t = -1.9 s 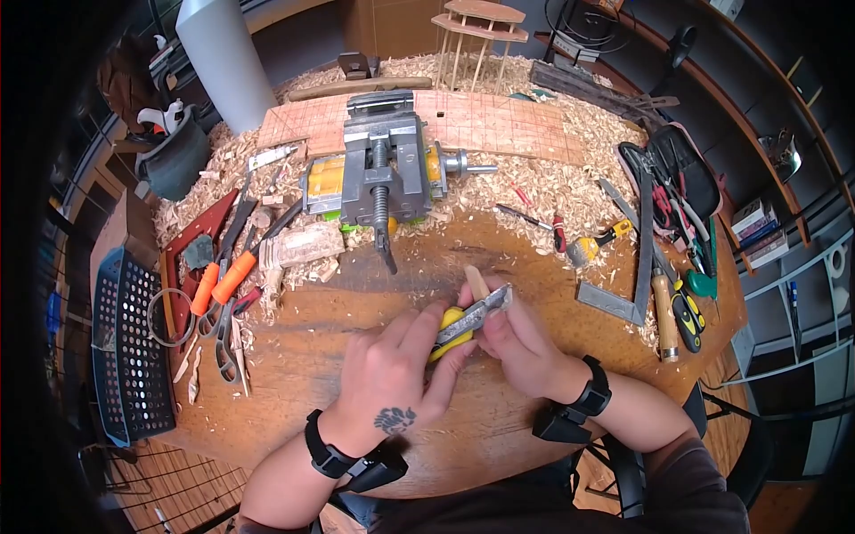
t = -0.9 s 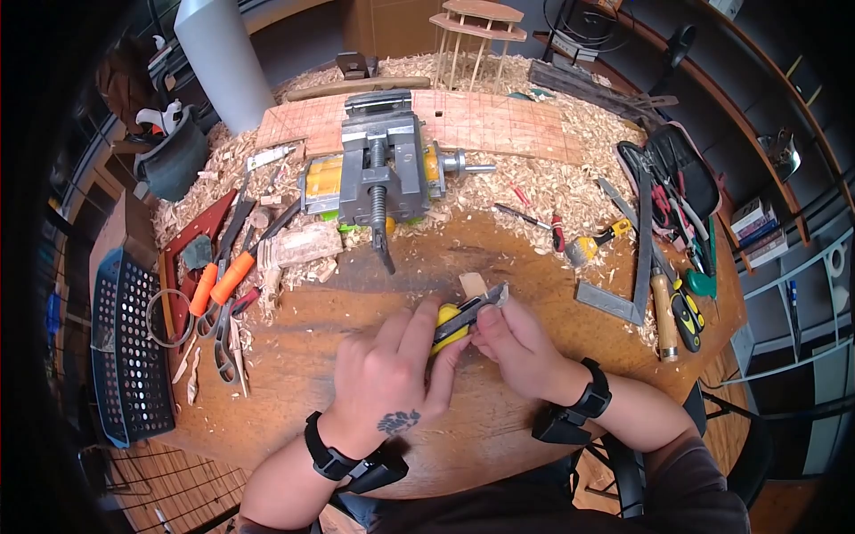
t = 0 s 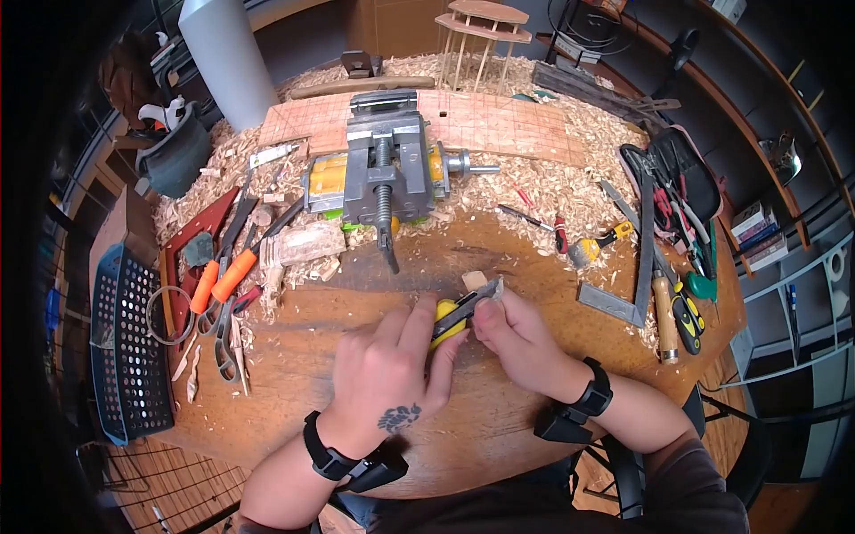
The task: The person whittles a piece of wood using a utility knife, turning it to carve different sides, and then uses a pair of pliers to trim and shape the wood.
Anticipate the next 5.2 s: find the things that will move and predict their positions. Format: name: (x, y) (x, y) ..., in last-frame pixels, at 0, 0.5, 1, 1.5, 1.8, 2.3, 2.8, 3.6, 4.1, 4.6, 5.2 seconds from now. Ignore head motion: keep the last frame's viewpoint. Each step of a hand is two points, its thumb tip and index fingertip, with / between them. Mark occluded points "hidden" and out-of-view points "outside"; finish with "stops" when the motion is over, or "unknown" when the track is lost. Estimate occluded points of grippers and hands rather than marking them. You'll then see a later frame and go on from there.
small flat piece of wood: (480, 287) (482, 286) (488, 287) (482, 288) (483, 286) (485, 287) (485, 287) (489, 289) (493, 294) (497, 295) (505, 295)
left hand: (453, 339)/(432, 296) (457, 342)/(438, 301) (451, 336)/(431, 298) (456, 342)/(436, 304) (460, 346)/(443, 305) (461, 348)/(443, 309) (458, 347)/(439, 312) unknown
right hand: (475, 305)/(456, 309) (482, 302)/(457, 301) (475, 300)/(466, 293) (478, 307)/(465, 305) (485, 306)/(460, 298) (486, 311)/(464, 292) (479, 314)/(468, 299) (479, 318)/(469, 309) (475, 322)/(474, 311) (474, 319)/(473, 315) (475, 311)/(465, 311)

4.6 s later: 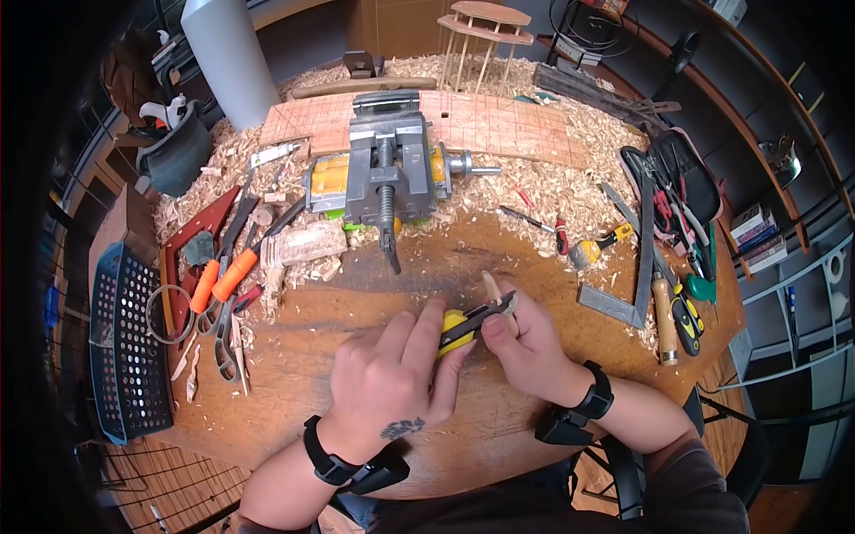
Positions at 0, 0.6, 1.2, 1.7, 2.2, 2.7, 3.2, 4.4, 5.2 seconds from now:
yellow utility knife: (458, 330) (459, 324) (456, 328) (456, 324) (456, 323) (461, 332) (458, 331) (458, 334) (435, 317)
small flat piece of wood: (498, 296) (506, 296) (489, 283) (496, 290) (504, 297) (493, 286) (496, 289) (493, 288) (490, 277)
left hand: (457, 346)/(440, 300) (451, 340)/(438, 289) (459, 345)/(440, 303) (454, 340)/(436, 297) (447, 340)/(434, 292) (459, 350)/(445, 306) (461, 351)/(444, 306) (458, 353)/(443, 311) (445, 335)/(422, 301)
right hand: (476, 320)/(474, 316) (477, 312)/(466, 312) (484, 310)/(470, 292) (473, 310)/(477, 306) (473, 307)/(479, 313) (494, 312)/(468, 313) (485, 317)/(468, 315) (490, 316)/(468, 312) (503, 278)/(474, 285)

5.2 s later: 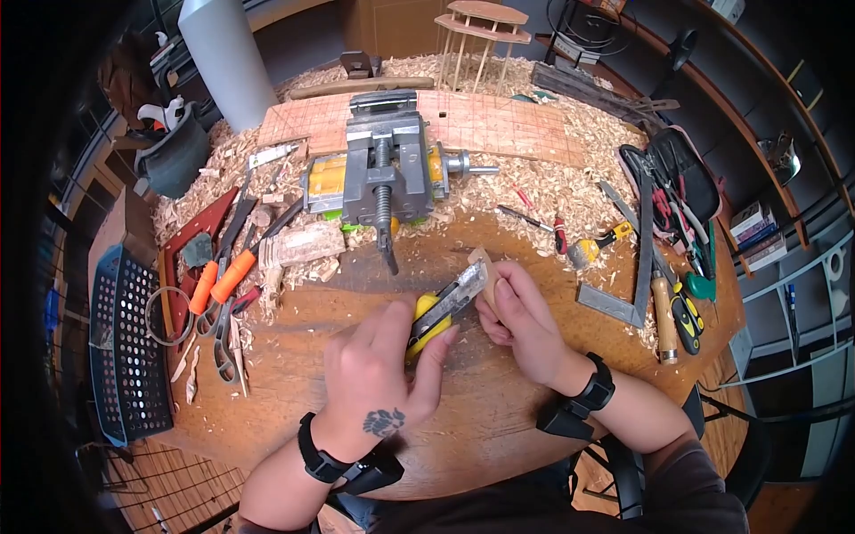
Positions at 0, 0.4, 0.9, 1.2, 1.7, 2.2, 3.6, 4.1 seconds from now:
yellow utility knife: (433, 318) (452, 328) stops
small flat piece of wood: (488, 276) (485, 281) (488, 284) (489, 286) (502, 296) (480, 288) (484, 289) (486, 292)
left hand: (443, 336)/(419, 301) (454, 346)/(434, 325) (457, 348)/(437, 322) (457, 345)/(438, 309) (446, 337)/(428, 301) (452, 343)/(433, 303) (455, 349)/(438, 316) (452, 342)/(435, 303)
right hand: (501, 278)/(472, 285) (507, 283)/(472, 283) (483, 318)/(464, 298) (473, 320)/(461, 297) (468, 313)/(462, 310) (480, 316)/(445, 303) (486, 312)/(460, 313) (476, 312)/(461, 315)

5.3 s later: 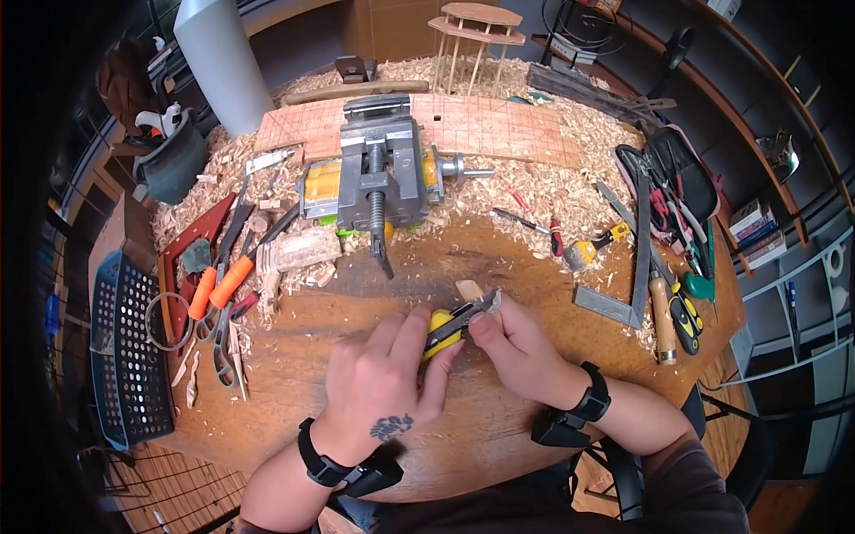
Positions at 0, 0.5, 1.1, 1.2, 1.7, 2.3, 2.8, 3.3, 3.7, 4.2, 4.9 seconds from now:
left hand: (444, 349)/(425, 313) (445, 346)/(425, 310) (444, 345)/(425, 309) (446, 348)/(427, 315) (450, 350)/(429, 327) (448, 352)/(429, 323) (450, 354)/(430, 322) (451, 356)/(432, 322) (455, 355)/(434, 316) (453, 358)/(435, 326) (458, 361)/(437, 324)
right hand: (464, 320)/(460, 308) (461, 321)/(457, 311) (466, 314)/(455, 309) (466, 315)/(454, 309) (472, 313)/(449, 291) (471, 317)/(458, 300) (467, 324)/(461, 302) (469, 325)/(461, 305) (471, 323)/(465, 301) (474, 325)/(464, 296) (478, 329)/(465, 288)

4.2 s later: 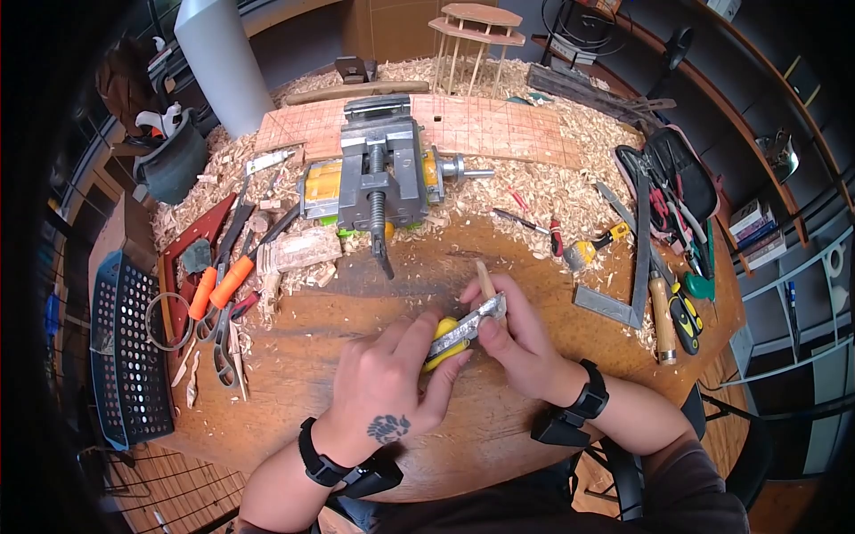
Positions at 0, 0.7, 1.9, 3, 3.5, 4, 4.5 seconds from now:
right hand: (475, 325)/(464, 296) (478, 328)/(465, 288) (463, 332)/(468, 309) stops

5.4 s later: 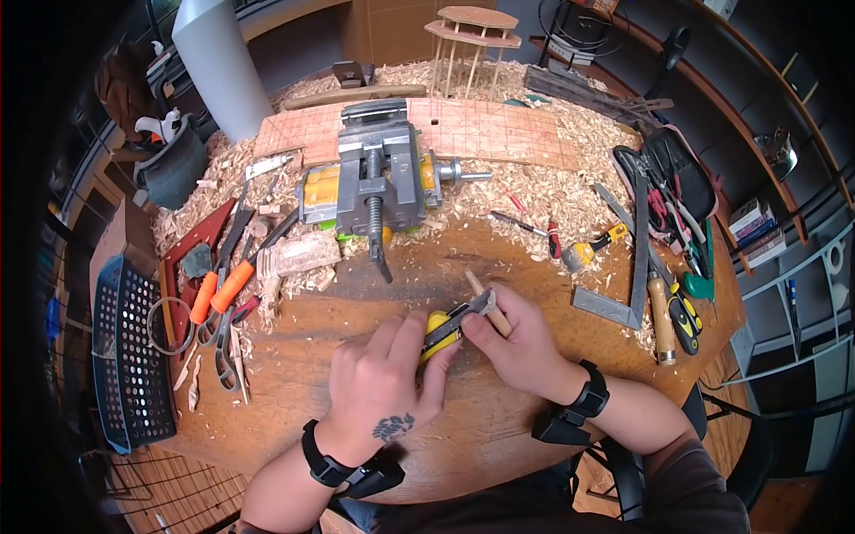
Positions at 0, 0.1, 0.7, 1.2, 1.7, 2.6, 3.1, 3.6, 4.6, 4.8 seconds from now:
yellow utility knife: (442, 332) (441, 330) (446, 336) (446, 337) (448, 341) (443, 333) (441, 327) (434, 325) (439, 328) (431, 318)
small flat piece of wood: (488, 302) (488, 301) (483, 289) (486, 299) (488, 301) (490, 302) (492, 296) (475, 274) (488, 300) (503, 298)
left hand: (443, 350)/(424, 319) (443, 350)/(422, 317) (447, 353)/(427, 325) (448, 356)/(428, 325) (449, 360)/(432, 325) (444, 350)/(423, 317) (442, 342)/(420, 312) (443, 343)/(418, 315) (443, 343)/(421, 310) (437, 336)/(413, 301)
right hand: (456, 320)/(467, 318) (457, 317)/(463, 317) (471, 322)/(463, 305) (466, 325)/(468, 319) (469, 326)/(470, 321) (461, 318)/(460, 310) (468, 304)/(470, 320) (480, 302)/(459, 294) (461, 312)/(461, 309) (466, 304)/(467, 303)

